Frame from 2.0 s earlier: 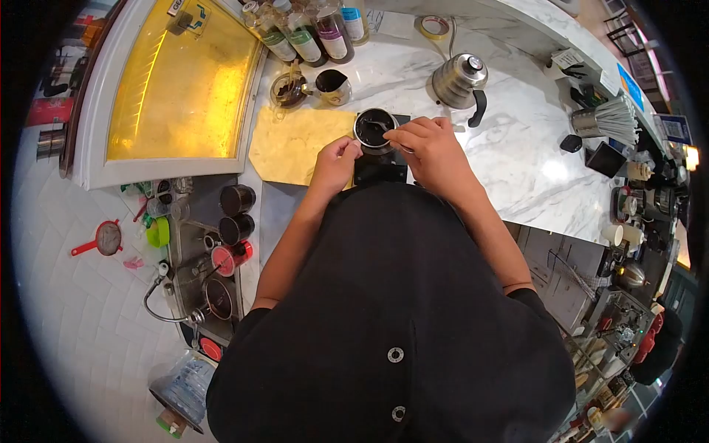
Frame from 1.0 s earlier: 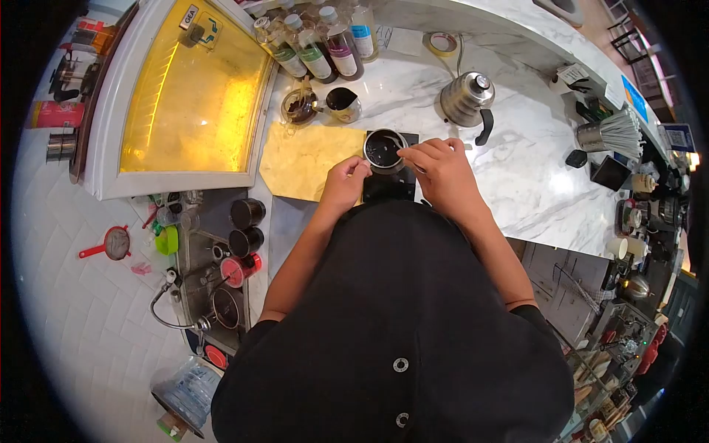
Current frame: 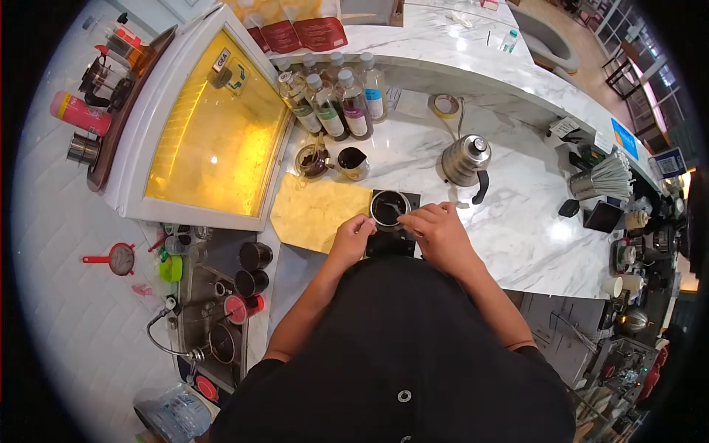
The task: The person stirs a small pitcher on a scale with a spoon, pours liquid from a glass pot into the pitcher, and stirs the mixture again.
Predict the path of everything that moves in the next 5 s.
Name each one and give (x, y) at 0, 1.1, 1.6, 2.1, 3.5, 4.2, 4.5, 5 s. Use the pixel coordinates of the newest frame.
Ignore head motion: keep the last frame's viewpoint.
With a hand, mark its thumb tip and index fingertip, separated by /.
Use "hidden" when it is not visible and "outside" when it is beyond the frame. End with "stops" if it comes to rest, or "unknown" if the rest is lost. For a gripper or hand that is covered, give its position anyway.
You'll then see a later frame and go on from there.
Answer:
right hand: (413, 231)/(403, 221) (415, 230)/(408, 221) (413, 234)/(406, 224) (409, 235)/(402, 225) (410, 236)/(403, 224) (406, 235)/(399, 220) (399, 237)/(391, 223) (401, 232)/(394, 218)

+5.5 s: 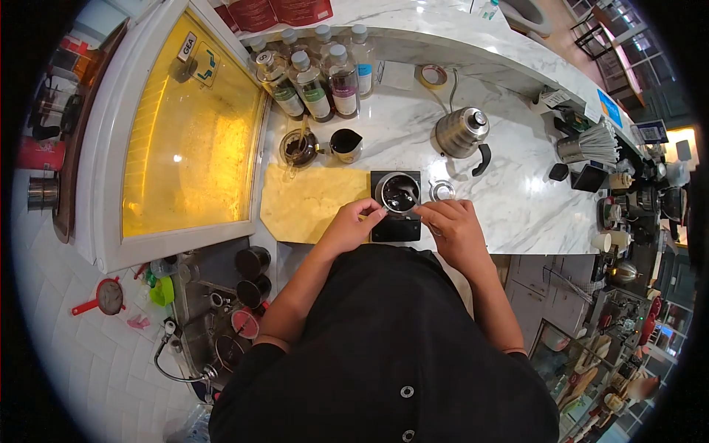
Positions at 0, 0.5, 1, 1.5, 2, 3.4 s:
gold metal spoon: (414, 203) (412, 206) (410, 205) (415, 200) (413, 205) (379, 121)
left hand: (382, 213)/(382, 215) (383, 213)/(382, 213) (383, 213)/(382, 209) (382, 212)/(381, 207) (382, 212)/(381, 208) (331, 201)/(331, 195)
right hand: (426, 223)/(420, 210) (424, 226)/(416, 214) (423, 226)/(415, 214) (427, 221)/(420, 208) (428, 224)/(420, 213) (390, 111)/(387, 113)

